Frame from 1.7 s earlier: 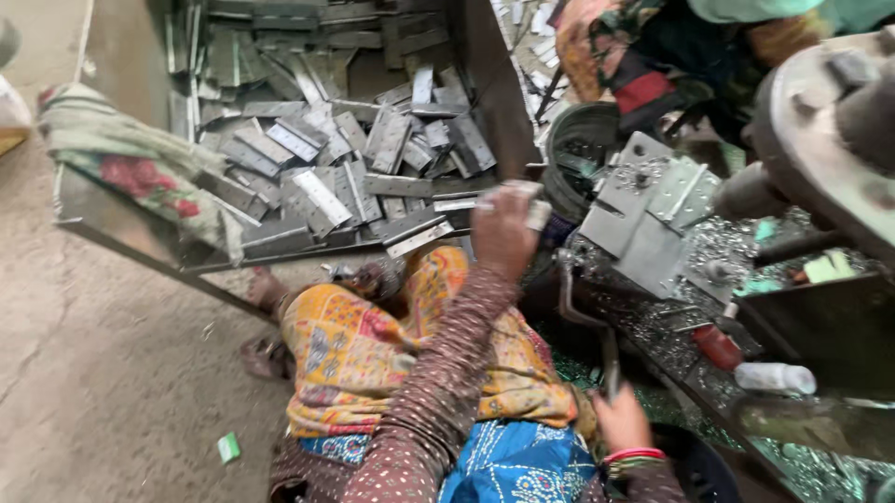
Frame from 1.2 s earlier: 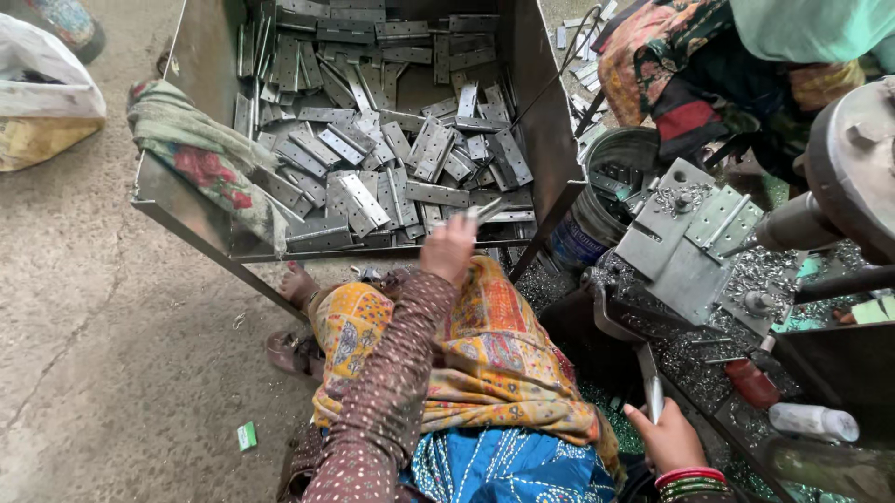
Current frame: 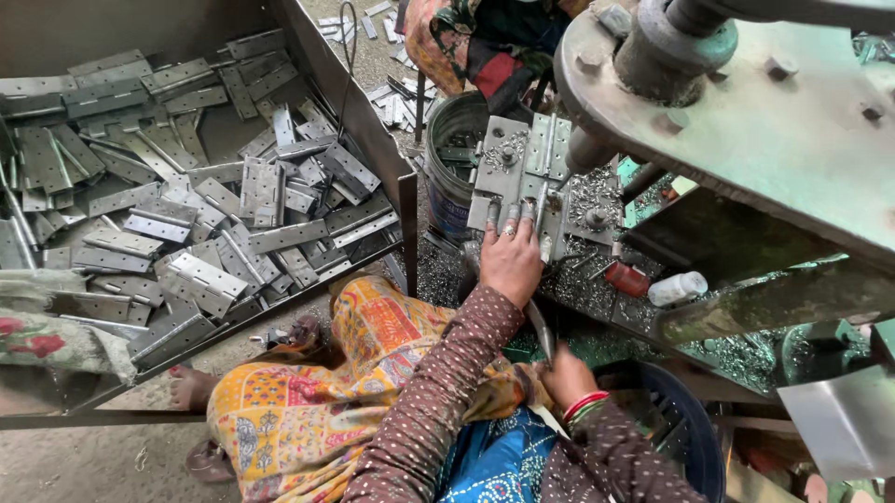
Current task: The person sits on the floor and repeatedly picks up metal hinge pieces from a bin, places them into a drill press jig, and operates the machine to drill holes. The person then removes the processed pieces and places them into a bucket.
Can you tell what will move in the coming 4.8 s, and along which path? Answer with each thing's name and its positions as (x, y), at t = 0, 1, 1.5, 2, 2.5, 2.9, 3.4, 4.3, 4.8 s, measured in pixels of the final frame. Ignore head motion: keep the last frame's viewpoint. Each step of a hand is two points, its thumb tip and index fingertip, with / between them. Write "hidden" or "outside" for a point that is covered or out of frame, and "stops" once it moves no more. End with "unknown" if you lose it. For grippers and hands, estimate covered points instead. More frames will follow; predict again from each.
steel hinge: (540, 219) (541, 198) (547, 181) (547, 156) (548, 239) (536, 216) (548, 209) (552, 174) (551, 158)
left hand: (531, 244)/(528, 228) (531, 231)/(527, 222) (540, 215)/(537, 206) (540, 198)/(540, 196) (535, 266)/(536, 248) (545, 236)/(545, 222) (541, 239)/(538, 219) (547, 215)/(545, 210) (543, 205)/(543, 200)

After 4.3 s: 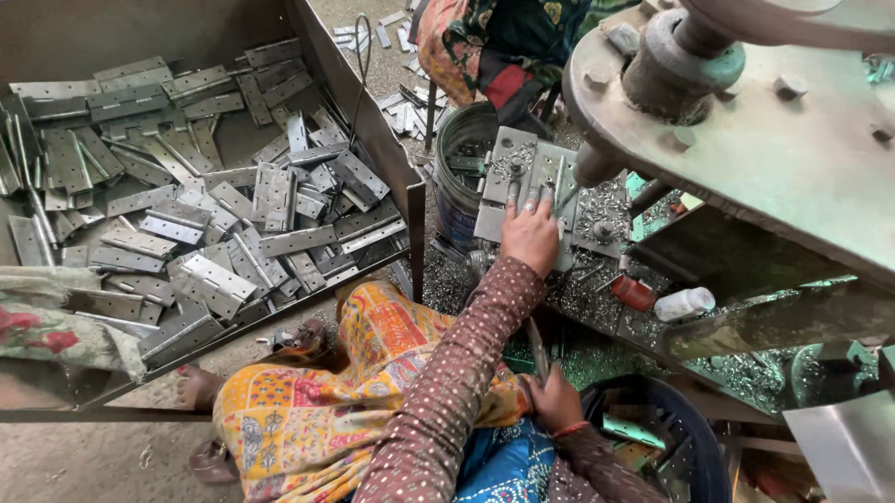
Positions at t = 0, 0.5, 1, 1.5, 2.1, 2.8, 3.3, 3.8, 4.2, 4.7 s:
bent metal drill press lever: (537, 347) (539, 348) (550, 339) (558, 336) (552, 335) (550, 338) (548, 335) (540, 347) (533, 347) (533, 349)
steel hinge: (557, 187) (556, 172) (561, 166) (561, 166) (561, 166) (561, 166) (561, 166) (561, 166) hidden hidden
steel hinge: (214, 281) (214, 281) (214, 281) (214, 281) (198, 264) (537, 228) (551, 225) (549, 207) (551, 203) (557, 191)
left hand: (551, 228)/(550, 222) (547, 218)/(547, 213) (309, 255)/(268, 241) (242, 287)/(232, 270) (209, 270)/(193, 259) (536, 270)/(515, 229) (542, 258)/(539, 246) (541, 241)/(539, 231) (538, 249)/(537, 241) (543, 229)/(542, 225)

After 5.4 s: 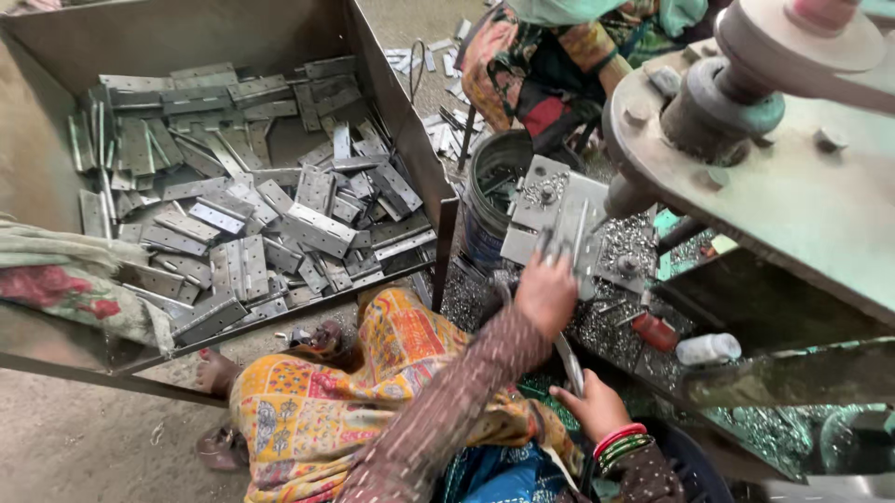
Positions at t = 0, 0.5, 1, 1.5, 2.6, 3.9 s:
steel hinge: (575, 232) (588, 254) (577, 259) (586, 230) (597, 201) (596, 204)
steel hinge: (319, 231) (319, 231) (319, 231) (319, 231) (319, 231) (581, 268)
left hand: (571, 286)/(569, 274) (605, 270)/(597, 264) (582, 277)/(567, 254) (574, 258)/(573, 244) (576, 246)/(574, 236) (569, 253)/(550, 240)
right hand: (557, 393)/(582, 389) (558, 389)/(581, 389) (557, 391)/(580, 388) (551, 399)/(575, 401) (541, 402)/(561, 395) (565, 394)/(592, 391)

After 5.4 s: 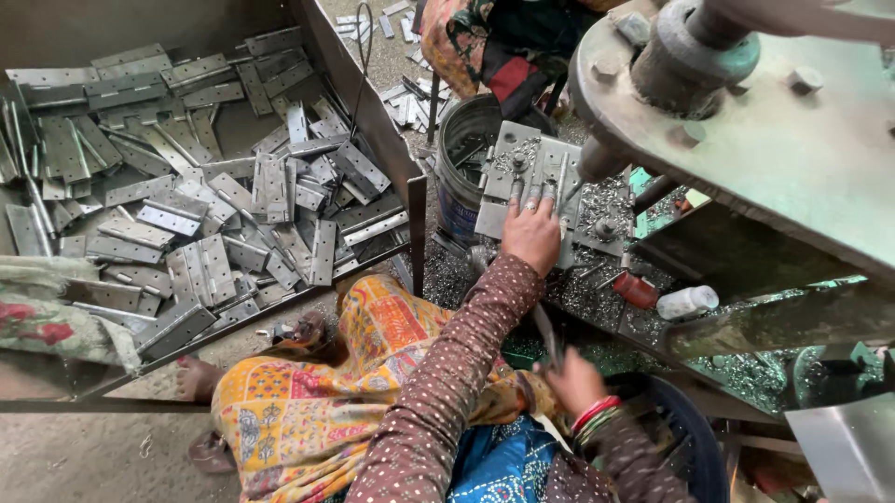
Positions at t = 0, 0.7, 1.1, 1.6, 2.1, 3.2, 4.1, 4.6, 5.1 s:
bent metal drill press lever: (545, 333) (543, 342) (545, 351) (549, 338) (552, 336) (542, 340) (548, 329) (544, 341) (538, 352)
steel hinge: (558, 187) (555, 174) (562, 178) (548, 225) (551, 258) (553, 230) (553, 194) (556, 193) (558, 171)
left hand: (551, 226)/(550, 215) (543, 210)/(544, 205) (549, 216)/(546, 219) (549, 253)/(548, 241) (547, 270)/(545, 265) (545, 259)/(539, 239) (548, 230)/(547, 219) (545, 238)/(544, 226) (545, 222)/(543, 219)

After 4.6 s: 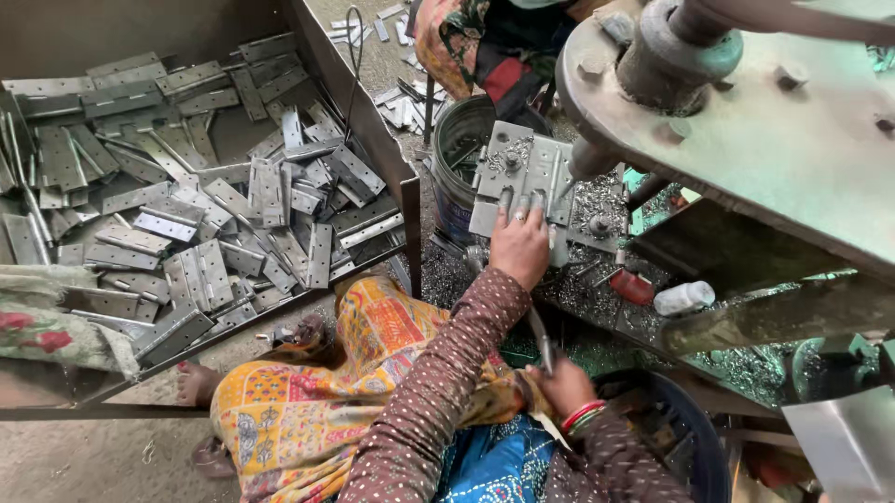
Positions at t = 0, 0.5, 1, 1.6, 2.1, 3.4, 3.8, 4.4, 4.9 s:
steel hinge: (551, 189) (553, 166) (554, 166) (554, 166) (554, 166) (554, 166) (554, 166) hidden hidden
steel hinge: (369, 226) (369, 226) (378, 227) (476, 168) (534, 240) (545, 228) (548, 213) (550, 206) (544, 204)
left hand: (540, 234)/(540, 222) (540, 218)/(538, 215) (380, 234)/(363, 202) (460, 222)/(457, 195) (537, 280)/(513, 242) (527, 254)/(528, 243) (535, 250)/(533, 237) (537, 233)/(534, 227) (533, 235)/(529, 227)

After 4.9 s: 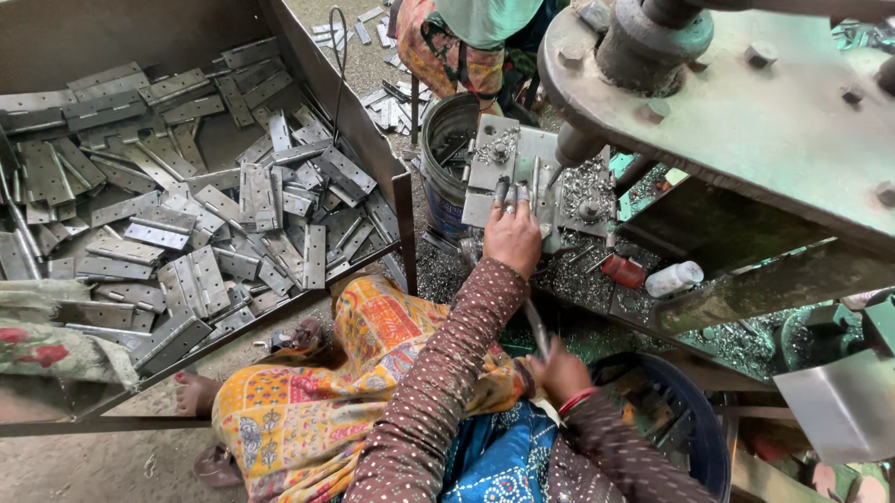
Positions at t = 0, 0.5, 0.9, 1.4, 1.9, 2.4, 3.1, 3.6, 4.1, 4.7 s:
bent metal drill press lever: (537, 327) (537, 323) (544, 306) (535, 325) (547, 304) (543, 306) (544, 305) (543, 308) (544, 308) (538, 314)
steel hinge: (534, 193) (540, 168) (537, 152) (538, 153) (537, 198) (550, 219) (497, 208) (519, 169) (530, 221) (532, 198)
left hand: (526, 224)/(521, 217) (533, 207)/(530, 207) (530, 188)/(528, 188) (531, 189)/(525, 190) (525, 231)/(526, 219) (537, 245)/(529, 241) (464, 237)/(492, 221) (498, 241)/(509, 223) (525, 253)/(517, 232) (522, 232)/(522, 220)
right hand: (528, 355)/(553, 342) (531, 352)/(555, 339) (538, 344)/(562, 334) (526, 357)/(546, 352) (537, 332)/(563, 326) (529, 334)/(554, 323) (530, 331)/(555, 331) (530, 334)/(552, 330) (534, 335)/(557, 331) (530, 355)/(554, 348)

